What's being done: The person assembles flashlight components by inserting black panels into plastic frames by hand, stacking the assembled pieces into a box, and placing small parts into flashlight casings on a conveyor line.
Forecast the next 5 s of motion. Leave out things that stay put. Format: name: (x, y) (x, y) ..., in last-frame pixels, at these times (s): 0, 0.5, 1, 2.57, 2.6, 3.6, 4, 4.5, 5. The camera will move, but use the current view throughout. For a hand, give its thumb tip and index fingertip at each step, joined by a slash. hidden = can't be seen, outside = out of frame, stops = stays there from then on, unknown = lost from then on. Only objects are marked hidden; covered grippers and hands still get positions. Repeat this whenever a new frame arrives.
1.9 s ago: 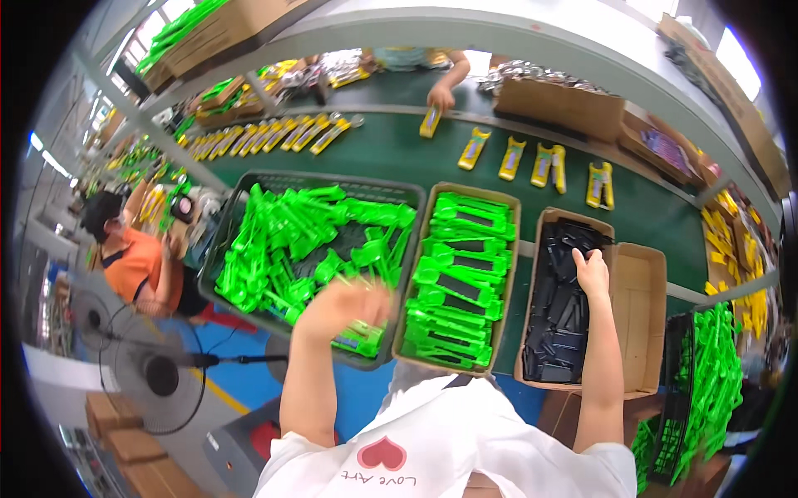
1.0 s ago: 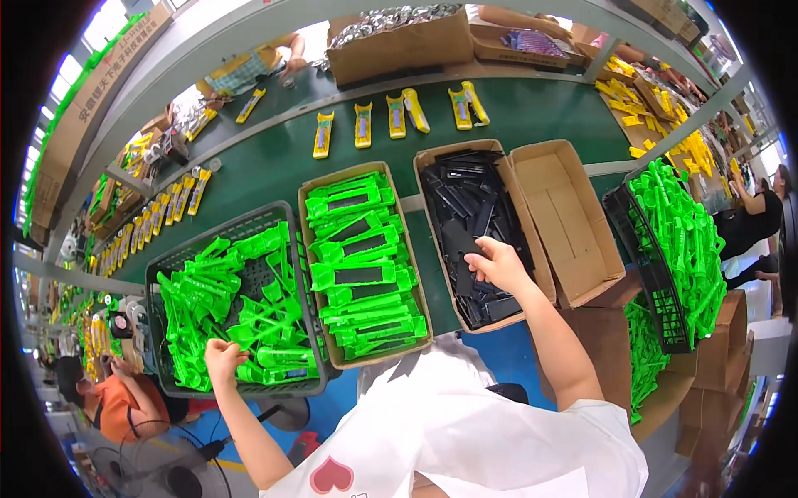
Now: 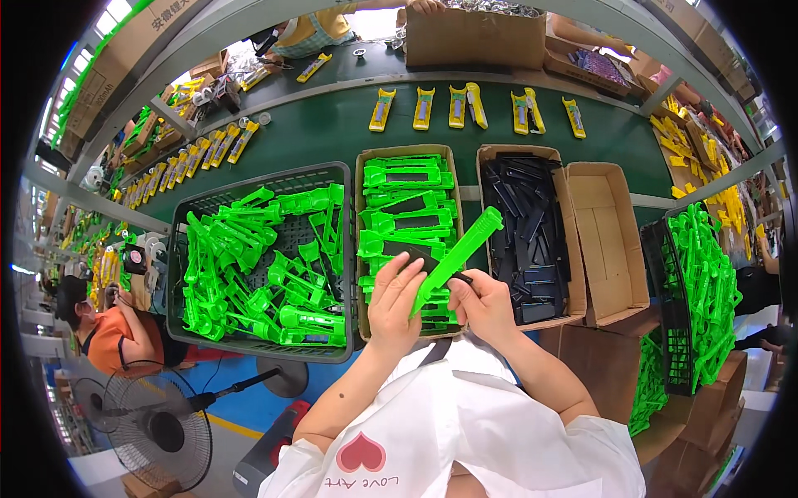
green plastic frame: (456, 259) (412, 298) (417, 296) (411, 323) (411, 324) (420, 313) stops
black rectangular panel: (430, 265) (424, 301) (425, 294) (415, 324) (414, 324) (418, 313) stops
green plastic frame: hidden hidden hidden hidden hidden hidden hidden (296, 270) (287, 254)
left hand: (411, 293)/(418, 272) (387, 301)/(391, 289) (393, 296)/(398, 291) (398, 265)/(379, 234) (401, 271)/(382, 240) (401, 319)/(395, 282) (310, 281)/(296, 268) (309, 276)/(310, 269) (300, 259)/(294, 247)
right hand: (453, 281)/(451, 289) (451, 295)/(459, 305) (442, 288)/(459, 295) (446, 331)/(449, 309) (441, 334)/(443, 311) (518, 228)/(536, 228) (520, 253)/(525, 251) (529, 259)/(533, 257) (518, 263)/(525, 255)

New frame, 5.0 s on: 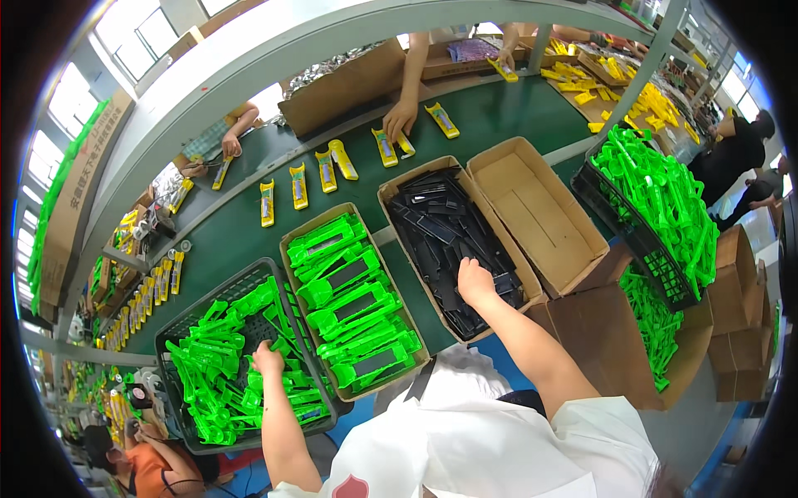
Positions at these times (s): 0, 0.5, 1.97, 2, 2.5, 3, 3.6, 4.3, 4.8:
green plastic frame: (259, 352) (243, 355) (324, 305) (324, 305) (321, 291) stops
small white part: hidden hidden (395, 170) (395, 170) (388, 171) (391, 208) (398, 213) (406, 165) (403, 164)
left hand: (274, 351)/(265, 343) (239, 376)/(230, 367) (328, 338)/(324, 337) (328, 340)/(322, 338) (333, 333)/(312, 328) (370, 236)/(377, 233) (393, 217)/(390, 217) (376, 263)/(355, 248) (377, 263)/(359, 245)
right hand: (463, 274)/(467, 263) (460, 264)/(467, 259) (398, 161)/(397, 161) (396, 164)/(395, 161) (394, 168)/(394, 167) (394, 209)/(388, 205) (406, 206)/(402, 208) (402, 165)/(405, 164) (400, 164)/(398, 167)

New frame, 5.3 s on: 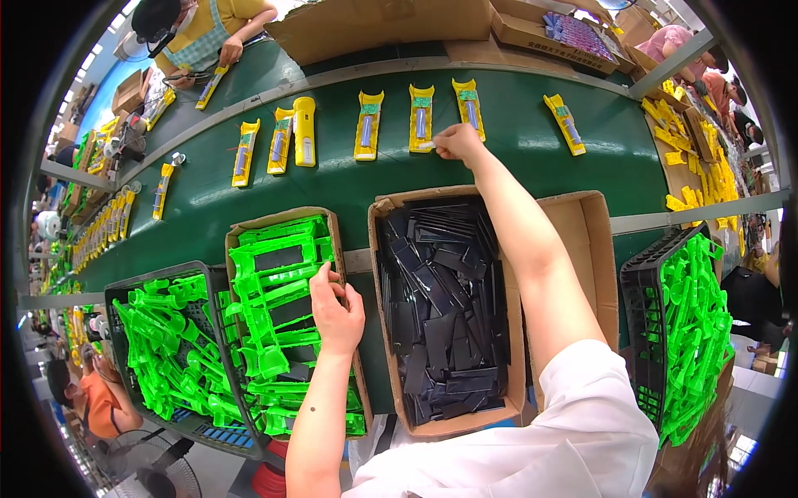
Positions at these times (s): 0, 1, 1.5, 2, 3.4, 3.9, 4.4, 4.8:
green plastic frame: (258, 326) (258, 326) (258, 326) (258, 326) (292, 266) (278, 268) (247, 341) (281, 353)
right hand: (427, 137)/(428, 139) (413, 146)/(417, 147) (414, 143)/(413, 142) (419, 148)/(406, 143) (444, 353)/(442, 331) (433, 354)/(435, 329) (465, 288)/(465, 286) (443, 274)/(454, 268)

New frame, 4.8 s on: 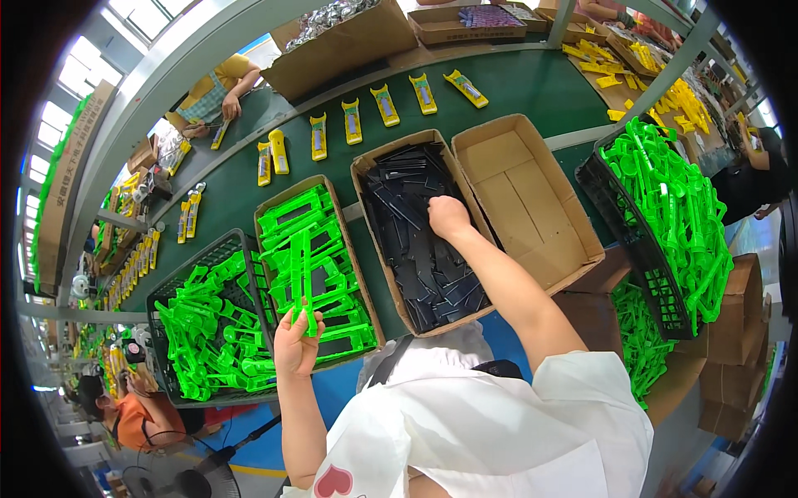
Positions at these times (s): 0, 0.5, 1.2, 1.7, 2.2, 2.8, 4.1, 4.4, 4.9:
green plastic frame: (302, 280) (355, 240) (337, 252) (313, 250) (369, 307) (375, 307) (327, 348) stops
black rectangular panel: (430, 222) (407, 248) (373, 268) (381, 286) (373, 302) (377, 305) (324, 351) stops
black rectangular panel: (303, 285) (303, 285) (303, 285) (303, 285) (303, 285) (303, 285) (319, 279) (311, 284) (343, 306)
left hand: (301, 311)/(302, 303) (349, 276)/(358, 262) (340, 291)/(352, 273) (318, 292)/(327, 276) (349, 312)/(355, 306) (352, 317)/(356, 313) (316, 284)/(300, 289) (290, 293)/(290, 290) (236, 324)/(233, 309)
right hand: (424, 214)/(432, 209) (415, 244)/(415, 245) (395, 251)/(381, 252) (406, 272)/(408, 278) (400, 294)/(413, 290) (400, 291)/(419, 281) (381, 273)/(386, 270) (333, 291)/(335, 283) (352, 297)/(352, 291)

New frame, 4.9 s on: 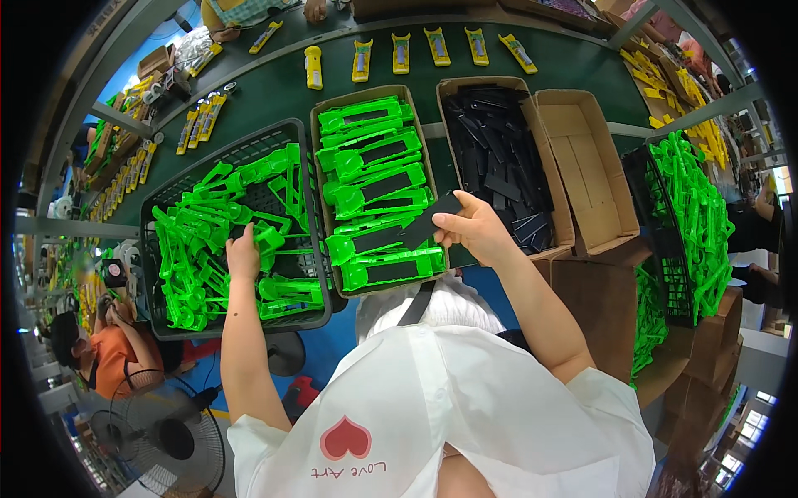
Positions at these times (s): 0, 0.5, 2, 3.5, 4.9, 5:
black rectangular panel: (430, 220) (442, 220) (403, 252) (390, 232) stops
green plastic frame: (259, 233) (288, 242) (390, 257) (390, 240) (380, 233) (380, 233)
green plastic frame: hidden hidden hidden hidden (324, 216) (349, 216)
left hand: (250, 243)/(248, 225) (279, 236)/(292, 232) (368, 257)/(373, 253) (387, 246)/(375, 207) (301, 250)/(308, 245) (318, 250)/(323, 245)
right hand: (440, 213)/(435, 208) (461, 218)/(460, 224) (425, 244)/(432, 251) (455, 213)/(465, 206) (439, 220)/(431, 220) (438, 223)/(430, 222)

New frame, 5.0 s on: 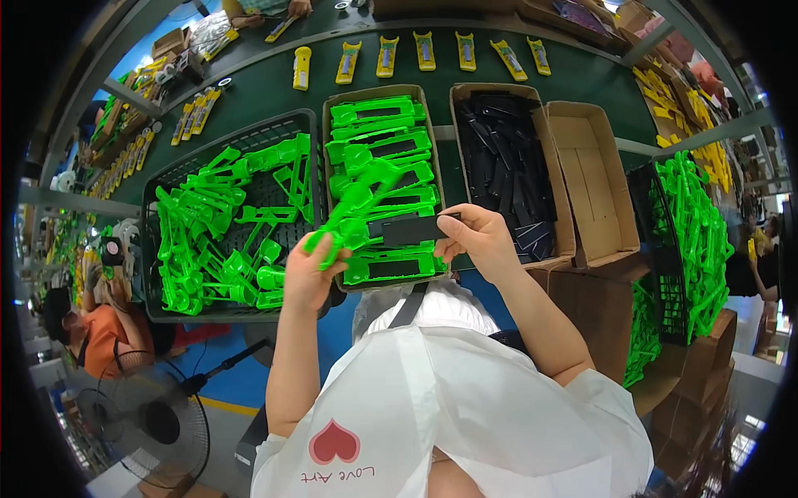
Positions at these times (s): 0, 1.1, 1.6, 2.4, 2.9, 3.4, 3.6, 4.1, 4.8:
green plastic frame: (353, 209) (410, 250) (421, 243) (375, 109) stops
black rectangular panel: (415, 229) (415, 247) (425, 248) (380, 108) stops
green plastic frame: hidden hidden hidden hidden (254, 255) (232, 203) (390, 203) (406, 251) (408, 254)
black rectangular panel: hidden hidden hidden (507, 219) (522, 214) (456, 221) (428, 217) (418, 251) (416, 253)
left hand: (319, 240)/(325, 235) (384, 261)/(389, 254) (413, 260)/(384, 263) (350, 157)/(343, 135) (269, 244)/(267, 241) (230, 240)/(237, 230) (364, 237)/(383, 233) (376, 258)/(380, 248) (380, 260)/(383, 252)
right hand: (442, 221)/(435, 220) (438, 236)/(467, 227) (433, 245)/(453, 240) (494, 205)/(513, 203) (511, 212)/(519, 221) (454, 219)/(449, 222) (425, 218)/(428, 219) (439, 249)/(442, 256) (434, 245)/(455, 243)

